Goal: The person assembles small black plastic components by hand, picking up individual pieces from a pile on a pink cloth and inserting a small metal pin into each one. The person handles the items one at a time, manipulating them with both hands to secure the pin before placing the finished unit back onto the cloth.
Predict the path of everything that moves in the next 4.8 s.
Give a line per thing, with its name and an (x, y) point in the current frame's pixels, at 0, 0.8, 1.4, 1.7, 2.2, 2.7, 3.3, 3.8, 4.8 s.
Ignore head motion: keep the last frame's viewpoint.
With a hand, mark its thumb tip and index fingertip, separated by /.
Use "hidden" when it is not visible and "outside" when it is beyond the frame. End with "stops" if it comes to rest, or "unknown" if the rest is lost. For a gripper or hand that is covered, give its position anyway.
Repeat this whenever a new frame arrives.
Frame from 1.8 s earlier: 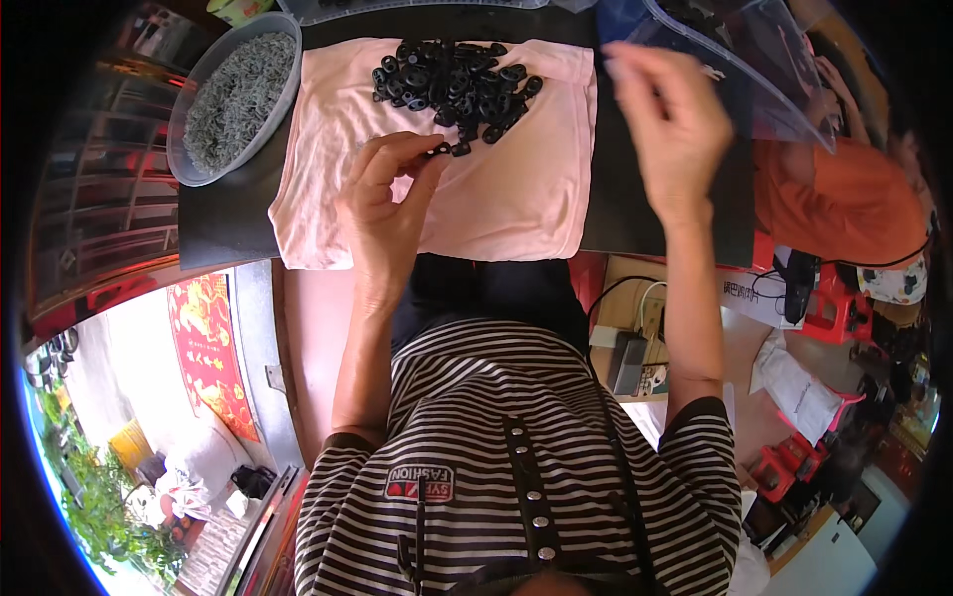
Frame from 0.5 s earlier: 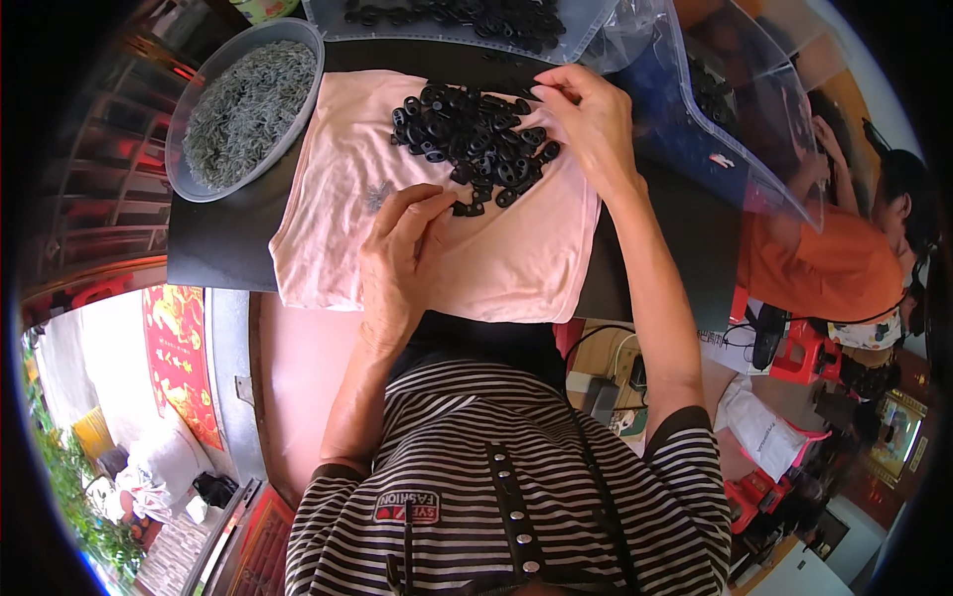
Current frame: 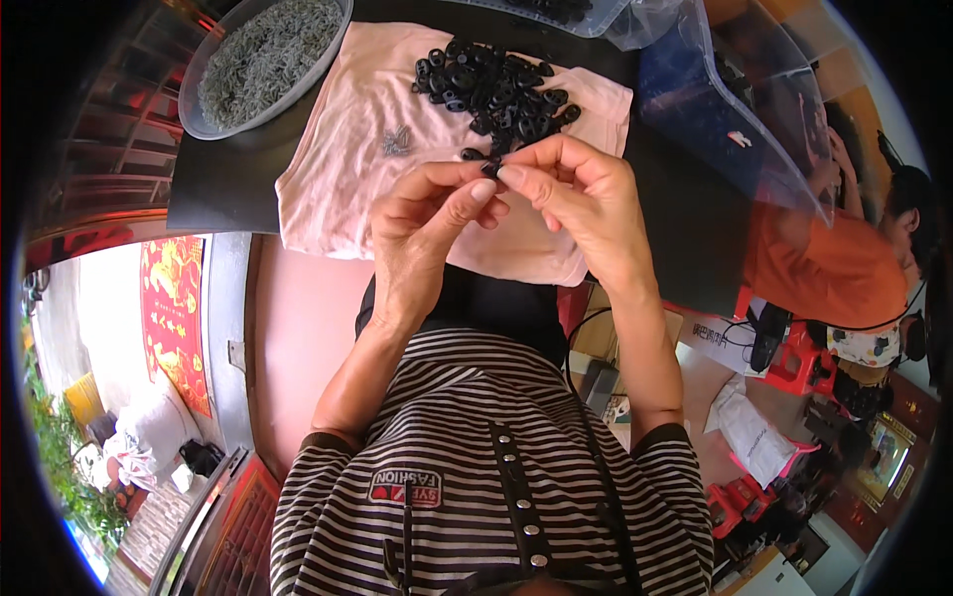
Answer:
small black plastic plunger: (490, 170) (448, 205) (455, 211) (457, 209) (442, 201) (426, 193) hidden hidden (472, 207)
small metal spring pin: hidden hidden hidden hidden (414, 145) (425, 130) (421, 168) (442, 181) (484, 209)
left hand: (479, 188)/(484, 168) (445, 211)/(449, 207) (447, 211)/(455, 210) (449, 210)/(456, 212) unknown
right hand: (516, 174)/(513, 170) (506, 156)/(507, 149) (418, 135)/(418, 128) (439, 132)/(446, 128) (432, 142)/(440, 137) (441, 133)/(448, 129) (436, 167)/(439, 165) (512, 182)/(510, 176) (503, 210)/(499, 199)

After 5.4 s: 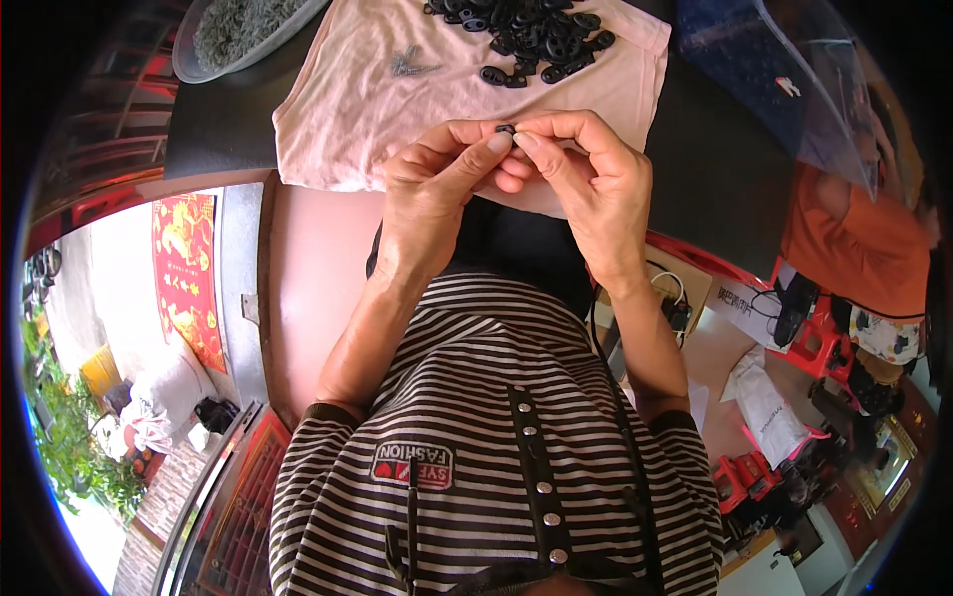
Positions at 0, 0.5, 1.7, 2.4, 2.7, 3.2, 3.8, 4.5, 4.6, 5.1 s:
small black plastic plunger: (506, 133) (489, 123) (495, 124) (517, 108) (519, 109) (526, 107) (537, 105) (560, 112) (568, 114) (566, 127)
black oval cord-lock housing: (493, 74) (493, 74) (563, 105) (562, 116) (552, 112) (549, 110) (556, 103) (567, 105) (574, 108) (574, 124)
small metal spring pin: (515, 134) (504, 123) (511, 119) (539, 112) (535, 104) hidden hidden hidden hidden hidden
left hand: (492, 137)/(509, 133) (473, 127)/(490, 123) (481, 128)/(494, 123) (507, 114)/(515, 108) (512, 118)/(516, 108) (513, 118)/(525, 108) (525, 120)/(541, 111) (519, 106)/(553, 107) (533, 112)/(559, 104) (546, 143)/(557, 106)
right hand: (529, 137)/(529, 129) (536, 89)/(535, 79) (563, 122)/(558, 92) (570, 136)/(565, 101) (565, 133)/(557, 94) (562, 127)/(559, 98) (575, 115)/(566, 82) (556, 136)/(580, 91) (563, 142)/(585, 94) (583, 154)/(588, 109)

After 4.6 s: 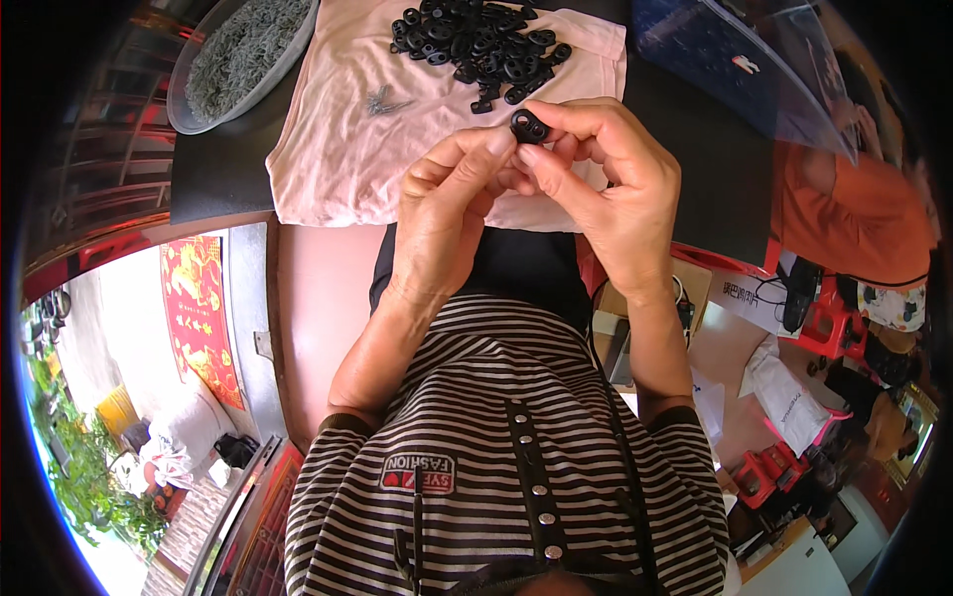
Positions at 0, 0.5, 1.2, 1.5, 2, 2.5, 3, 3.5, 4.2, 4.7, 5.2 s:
small black plastic plunger: (526, 133) (525, 146) (587, 102) hidden hidden hidden hidden hidden hidden hidden hidden
black oval cord-lock housing: (530, 127) (531, 142) (591, 101) hidden hidden hidden hidden hidden hidden hidden hidden
small black plastic plunger: (481, 107) (481, 107) (481, 107) (481, 107) (485, 106) (532, 182) (484, 209) (429, 178) hidden hidden (460, 143)
small metal spring pin: hidden hidden hidden hidden hidden hidden (400, 103) (400, 105) (412, 109) (461, 120) (507, 132)
left hand: (492, 136)/(518, 124) (509, 163)/(514, 127) (517, 172)/(518, 139) (476, 134)/(482, 114) (477, 120)/(474, 100) (511, 201)/(509, 179) (482, 224)/(485, 202) (427, 183)/(431, 169) (411, 128)/(408, 123) (410, 131)/(412, 97) (446, 148)/(458, 131)
right hand: (525, 160)/(538, 112) (544, 168)/(542, 125) (607, 116)/(612, 89) (825, 54)/(830, 45) (580, 71)/(582, 55) (459, 90)/(459, 81) (420, 94)/(420, 85) (416, 99)/(412, 88) (424, 114)/(426, 100) (527, 131)/(519, 119) (521, 139)/(524, 131)

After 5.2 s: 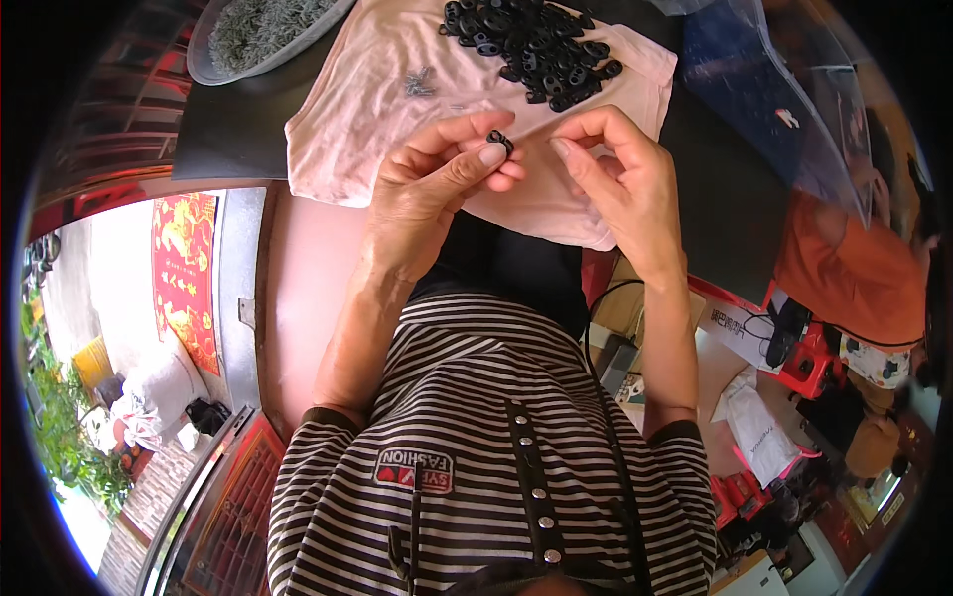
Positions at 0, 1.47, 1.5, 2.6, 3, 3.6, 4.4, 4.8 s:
small black plastic plunger: (500, 143) (526, 153) (527, 153) (524, 135) (522, 134) (520, 132) (535, 144) (526, 136)
black oval cord-lock housing: hidden hidden hidden (568, 75) (578, 77) (596, 108) (573, 125) (556, 123)
left hand: (486, 146)/(500, 129) (511, 153)/(527, 150) (512, 153)/(527, 150) (514, 137)/(526, 135) unknown
right hand: (562, 150)/(565, 142) (558, 157)/(550, 145) (557, 155)/(550, 144) (568, 85)/(579, 69) (574, 91)/(589, 71) (606, 115)/(604, 98) (588, 132)/(578, 121) (573, 136)/(565, 121)

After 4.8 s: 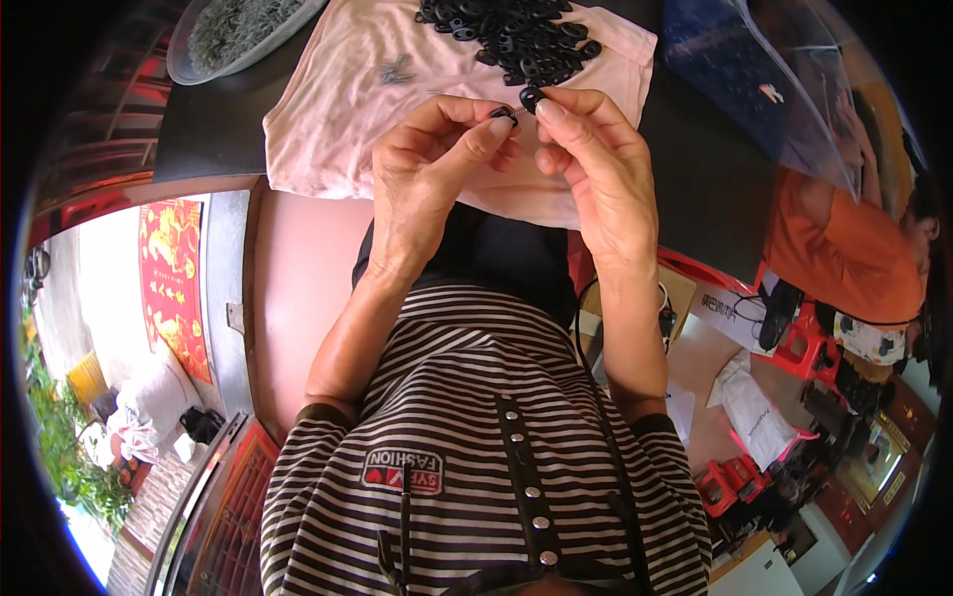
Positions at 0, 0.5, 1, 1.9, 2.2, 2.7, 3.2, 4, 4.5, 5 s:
small black plastic plunger: (503, 115) (504, 114) (499, 114) (511, 118) (515, 123) (510, 141) (519, 149) hidden hidden hidden
black oval cord-lock housing: (533, 100) (524, 104) (512, 107) (516, 109) (524, 111) (517, 133) (524, 145) hidden hidden hidden
left hand: (500, 126)/(499, 119) (499, 125)/(498, 115) (491, 123)/(504, 115) (484, 118)/(499, 117) (487, 132)/(485, 90) (485, 154)/(493, 120) (503, 161)/(506, 138) (497, 87)/(491, 75) (509, 99)/(499, 82) (520, 107)/(515, 97)
right hand: (551, 111)/(543, 98) (537, 114)/(537, 97) (533, 121)/(531, 99) (513, 137)/(529, 100) (516, 142)/(537, 98) (520, 161)/(532, 117) (529, 168)/(538, 135) (813, 59)/(829, 54) (836, 80)/(849, 73) (568, 105)/(565, 86)

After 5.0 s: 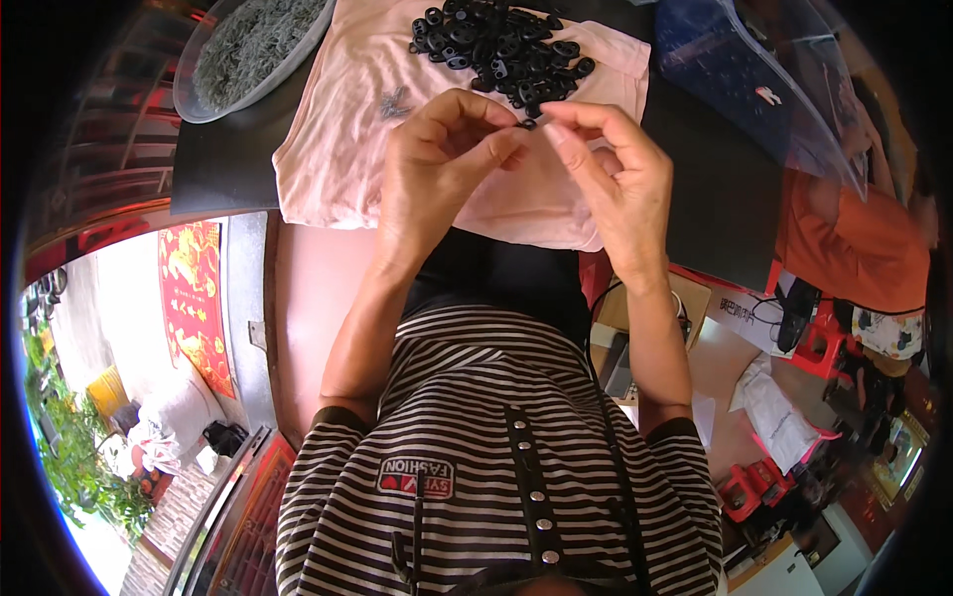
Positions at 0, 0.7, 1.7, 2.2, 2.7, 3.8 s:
small black plastic plunger: (527, 125) (452, 194) (441, 185) (446, 169) (467, 161) (487, 155)
small metal spring pin: hidden hidden hidden (464, 132) (477, 158) (498, 156)
left hand: (516, 135)/(511, 125) (448, 197)/(449, 185) (437, 190)/(444, 180) (430, 172)/(455, 161) (446, 165)/(470, 158) (478, 157)/(493, 152)
right hand: (562, 131)/(558, 110) (473, 134)/(470, 121) (446, 119)/(452, 111) (482, 134)/(476, 131) (497, 154)/(490, 144) (518, 156)/(513, 147)

